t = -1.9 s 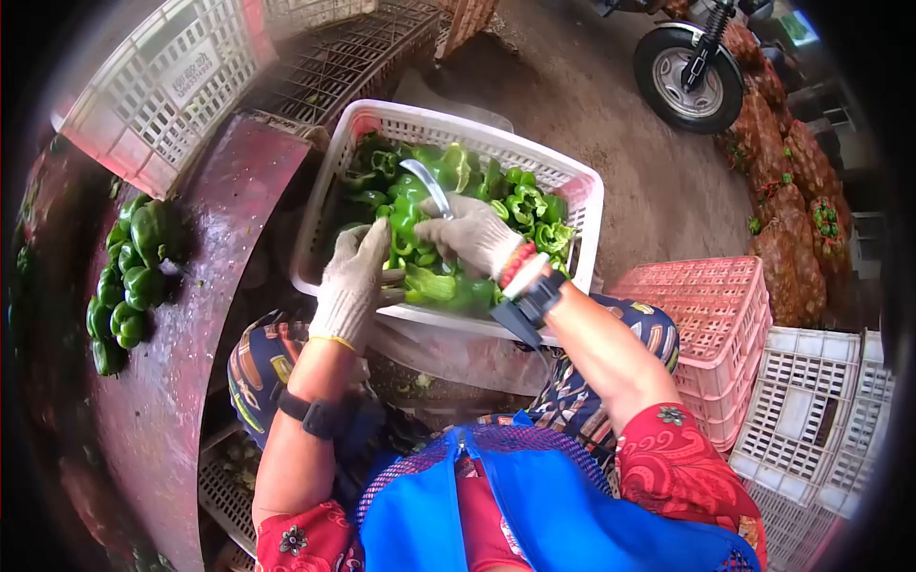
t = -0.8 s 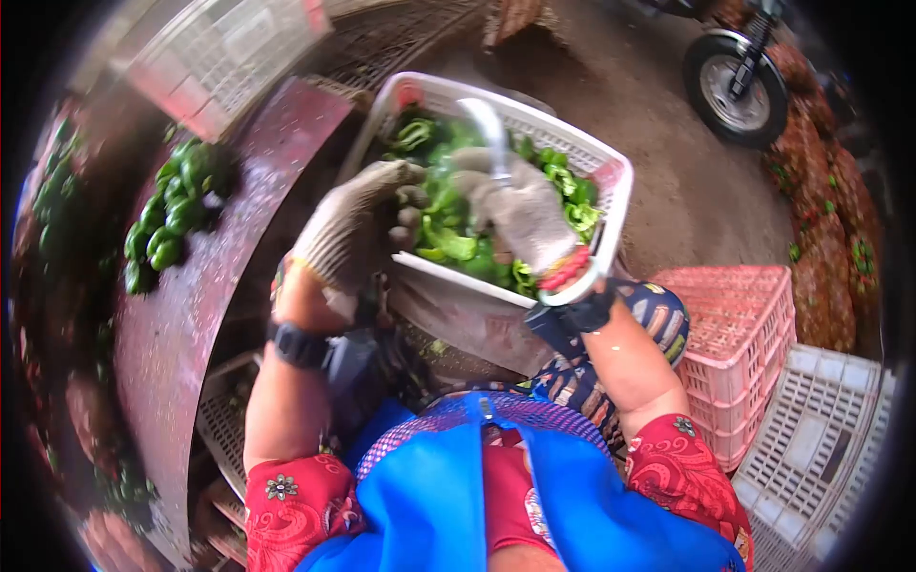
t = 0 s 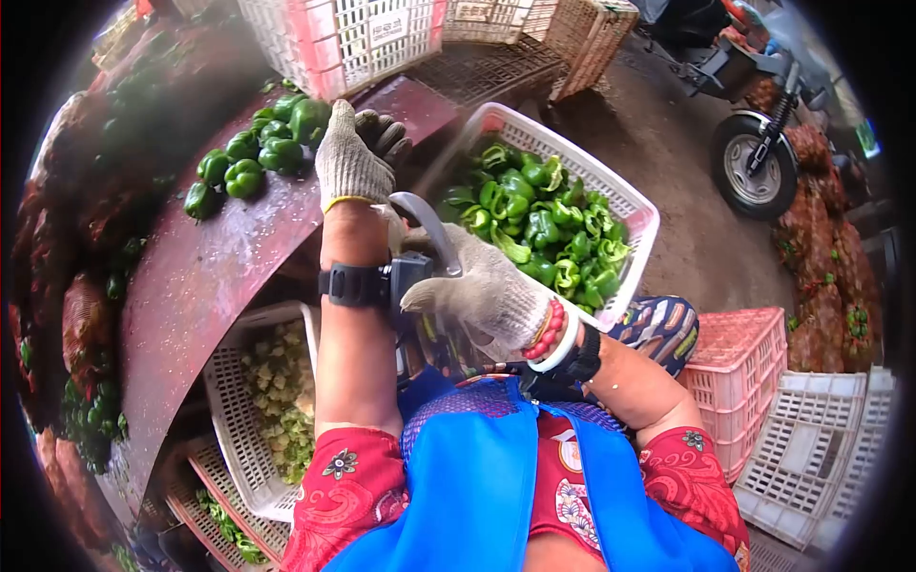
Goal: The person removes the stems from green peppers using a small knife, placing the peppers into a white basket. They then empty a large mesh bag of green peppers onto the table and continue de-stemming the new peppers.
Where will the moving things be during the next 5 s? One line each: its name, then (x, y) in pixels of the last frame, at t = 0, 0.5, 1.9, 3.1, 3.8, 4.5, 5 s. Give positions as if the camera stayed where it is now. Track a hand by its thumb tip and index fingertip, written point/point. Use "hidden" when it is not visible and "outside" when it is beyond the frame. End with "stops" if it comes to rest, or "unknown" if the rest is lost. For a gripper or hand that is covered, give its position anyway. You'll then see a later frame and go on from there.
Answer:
small curved knife: (437, 236) (444, 249) (555, 236) (426, 158) (555, 175) (534, 205) (559, 193)
green pepper: (245, 179) (245, 179) (245, 179) (292, 192) (509, 191) (520, 192) (521, 212)
left hand: (339, 101)/(369, 114) (462, 225)/(458, 218) (245, 166)/(253, 182) (307, 200)/(266, 180) (508, 185)/(491, 174) (528, 187)/(521, 183) (530, 220)/(520, 205)
right hand: (406, 296)/(399, 229) (407, 305)/(406, 279) (546, 235)/(540, 240) (413, 175)/(417, 182) (532, 183)/(525, 180) (543, 222)/(564, 174) (536, 209)/(537, 180)

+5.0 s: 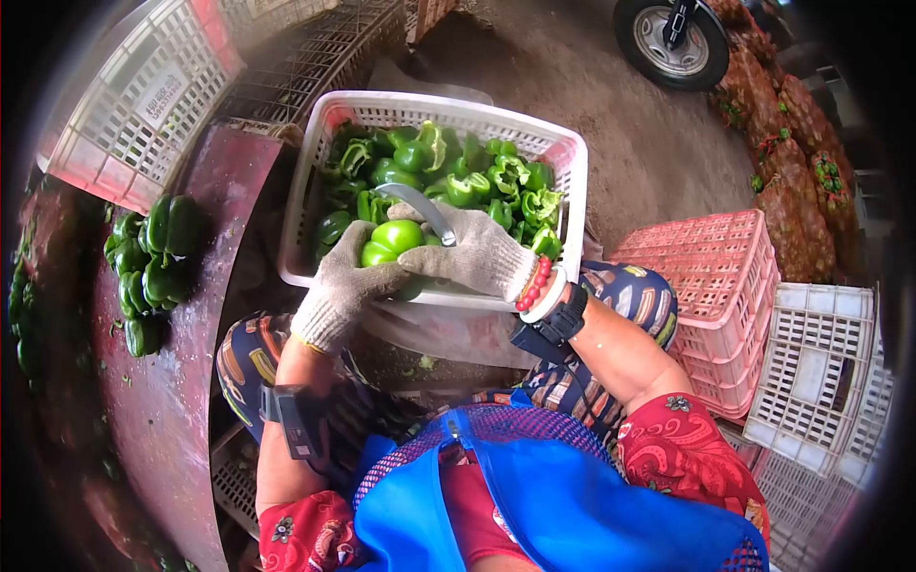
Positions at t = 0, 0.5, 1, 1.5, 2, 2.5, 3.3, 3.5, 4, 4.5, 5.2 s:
small curved knife: (431, 216) (440, 210) (450, 204) (433, 212) (430, 188) (445, 187) (440, 203) (442, 202) (495, 170) (497, 196) (394, 207)
green pepper: (396, 250) (400, 258) (404, 239) (400, 268) (365, 215) (409, 216) (403, 225) (412, 237) (322, 227) hidden hidden
green pepper: (145, 335) (145, 335) (145, 335) (145, 335) (145, 335) (145, 335) (145, 335) (145, 335) (145, 335) (145, 335) (172, 325)
left hand: (407, 268)/(391, 242) (389, 260)/(399, 227) (403, 240)/(395, 218) (373, 260)/(399, 233) (354, 211)/(351, 184) (416, 228)/(383, 200) (399, 219)/(403, 226) (399, 225)/(401, 237) (295, 189)/(324, 247) (143, 372)/(142, 372) (170, 352)/(161, 303)
right hand: (404, 264)/(395, 206) (415, 248)/(394, 243) (426, 235)/(414, 219) (422, 248)/(411, 274) (423, 219)/(408, 219) (425, 227)/(422, 194) (410, 252)/(400, 217) (418, 237)/(404, 267) (473, 208)/(489, 175) (498, 154)/(472, 157) (379, 243)/(368, 245)

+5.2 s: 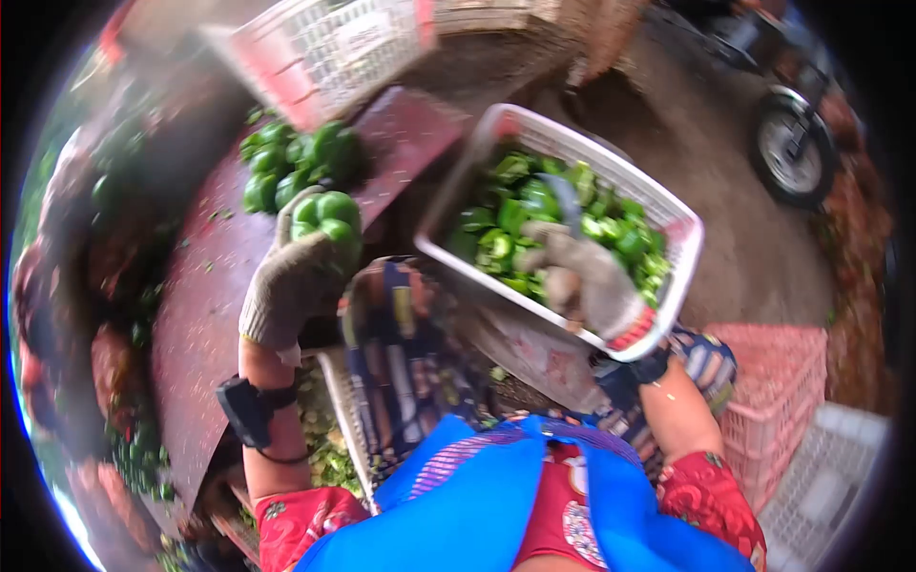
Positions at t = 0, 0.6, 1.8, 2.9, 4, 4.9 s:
small curved knife: (570, 214) (578, 225) (586, 228) (587, 225) (610, 232) (598, 220)
green pepper: (326, 223) (540, 230) (548, 240) (547, 210) (562, 250) (546, 230)
left hand: (323, 240)/(327, 200) (536, 239)/(540, 228) (560, 261)/(537, 216) (543, 211)/(540, 184) (560, 236)/(558, 234) (548, 246)/(524, 188)
right hand: (556, 235)/(531, 237) (561, 253)/(560, 218) (562, 263)/(557, 228) (579, 232)/(556, 237) (587, 249)/(561, 248) (590, 225)/(551, 239)

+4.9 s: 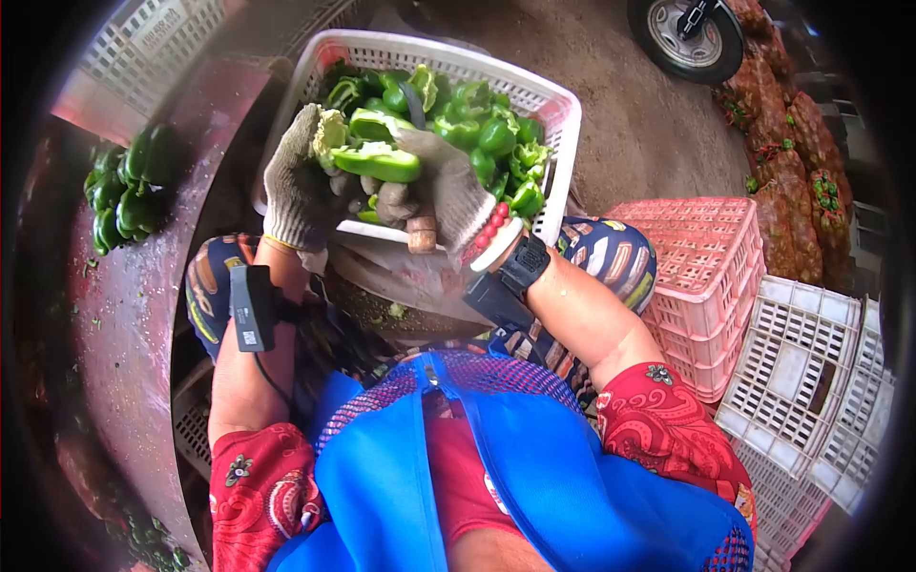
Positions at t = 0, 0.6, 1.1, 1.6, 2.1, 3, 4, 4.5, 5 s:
small curved knife: (417, 117) (457, 106) (389, 108) (404, 132) (389, 147) (435, 119) (436, 34) (438, 96) (403, 111)
green pepper: (140, 212) (140, 212) (130, 233) (369, 176) (369, 148) (386, 160) (266, 139) (399, 134) (388, 160)
left hand: (363, 168)/(327, 112) (159, 361)/(149, 370) (115, 225)/(123, 211) (364, 195)/(365, 174) (373, 157)/(370, 152) (381, 196)/(364, 155) (223, 145)/(279, 112) (371, 176)/(343, 139) (371, 171)/(372, 168)
right hand: (405, 126)/(365, 158) (445, 124)/(438, 132) (373, 152)/(372, 171) (380, 194)/(377, 131) (412, 186)/(426, 109) (394, 192)/(400, 115) (412, 57)/(384, 77) (410, 120)/(393, 130) (382, 154)/(369, 151)

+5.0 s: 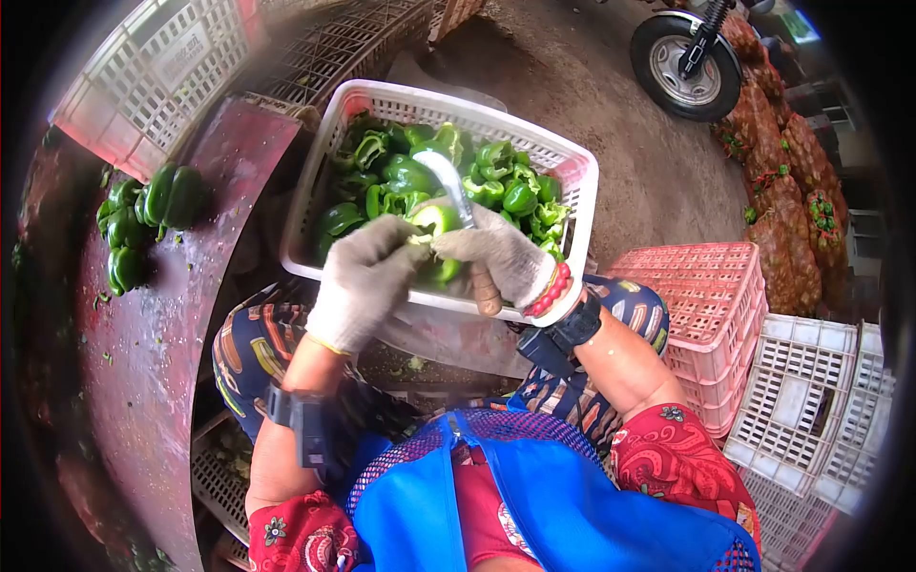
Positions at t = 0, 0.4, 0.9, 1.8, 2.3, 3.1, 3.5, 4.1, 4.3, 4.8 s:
small curved knife: (457, 193) (398, 90) (417, 124) (463, 214) (460, 202) (483, 295) (470, 188) (438, 202) (442, 200) (450, 195)
green pepper: (434, 236) (374, 131) (386, 243) (447, 254) (434, 237) (444, 248) (442, 215) (405, 239) (409, 231) (411, 252)
left hand: (419, 248)/(419, 244) (288, 219)/(292, 212) (309, 226)/(312, 212) (437, 265)/(427, 254) (433, 244)/(405, 248) (455, 275)/(424, 275) (406, 201)/(416, 236) (387, 214)/(415, 242) (378, 202)/(410, 236) (396, 204)/(424, 231)
right hand: (441, 241)/(419, 229) (368, 135)/(388, 116) (400, 265)/(399, 220) (466, 260)/(434, 217) (446, 233)/(432, 221) (458, 205)/(431, 250) (445, 238)/(429, 232) (416, 262)/(396, 215) (411, 248)/(407, 204) (433, 215)/(427, 225)

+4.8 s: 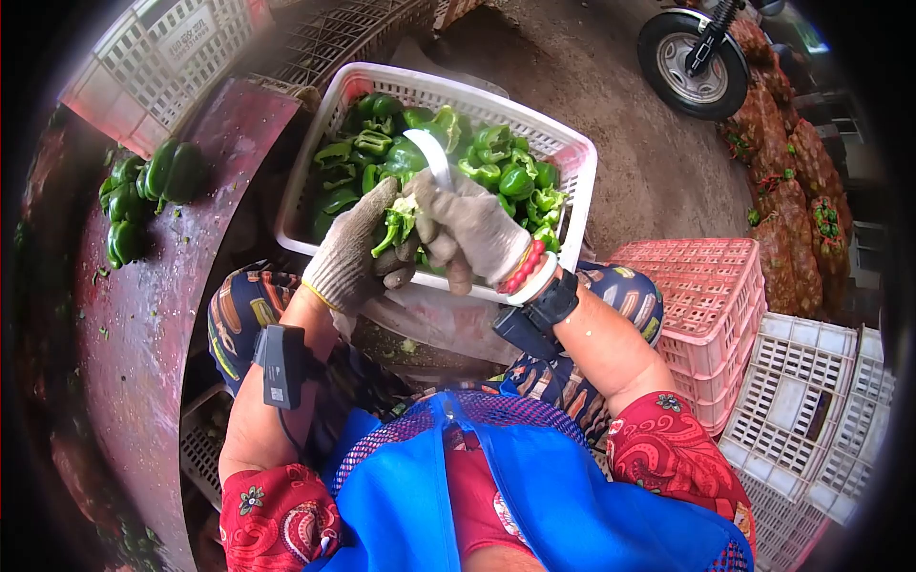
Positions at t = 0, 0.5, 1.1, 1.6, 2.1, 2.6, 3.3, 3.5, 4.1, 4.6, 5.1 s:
small curved knife: (438, 167) (493, 194) (423, 173) (409, 179) (430, 174) (431, 173) (410, 192) (424, 198) (450, 175) (419, 224) (282, 448)
green pepper: (127, 242) (127, 242) (128, 258) (367, 237) (391, 197) (392, 194) (393, 175) (405, 182) (342, 167) (381, 215) (280, 415)
left hand: (385, 177)/(412, 203) (182, 391)/(175, 397) (121, 240)/(127, 239) (347, 256)/(345, 194) (335, 157)/(389, 172) (367, 205)/(391, 186) (395, 189)/(384, 178) (424, 211)/(375, 172) (320, 199)/(342, 136) (341, 226)/(364, 203) (210, 406)/(272, 368)
right hand: (420, 186)/(415, 197) (483, 145)/(474, 154) (422, 180)/(405, 183) (399, 221)/(372, 197) (415, 232)/(427, 144) (395, 241)/(401, 148) (429, 226)/(455, 139) (436, 232)/(471, 150) (463, 203)/(468, 144) (431, 229)/(429, 144) (310, 403)/(217, 386)

